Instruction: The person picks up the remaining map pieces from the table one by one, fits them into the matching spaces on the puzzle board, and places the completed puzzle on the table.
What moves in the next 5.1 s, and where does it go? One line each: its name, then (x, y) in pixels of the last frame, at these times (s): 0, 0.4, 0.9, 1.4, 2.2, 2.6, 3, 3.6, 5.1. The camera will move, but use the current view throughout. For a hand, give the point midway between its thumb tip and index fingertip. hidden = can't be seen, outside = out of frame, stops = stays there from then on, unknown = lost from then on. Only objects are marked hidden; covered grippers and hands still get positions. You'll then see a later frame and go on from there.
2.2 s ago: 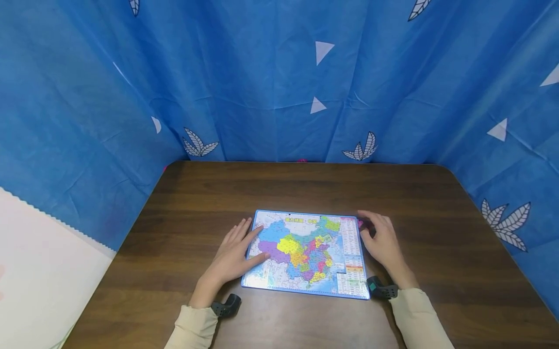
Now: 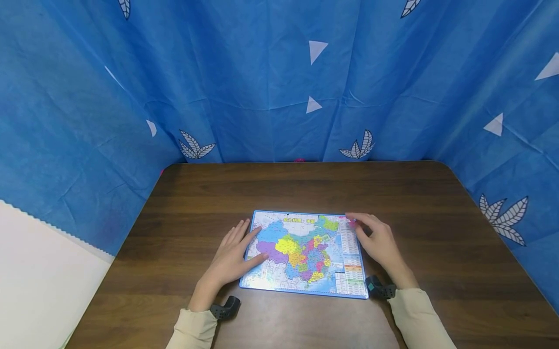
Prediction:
small pink map puzzle piece: (353, 225) (339, 230) (330, 233) (328, 235) (325, 238) hidden hidden hidden (326, 237)
right hand: (352, 222) (339, 229) (329, 233) (327, 237) (323, 242) (321, 243) (322, 243) (322, 243) (329, 231)

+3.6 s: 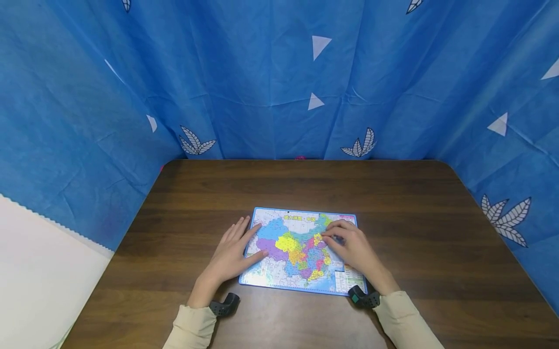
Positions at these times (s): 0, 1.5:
right hand: (322, 242) (329, 230)

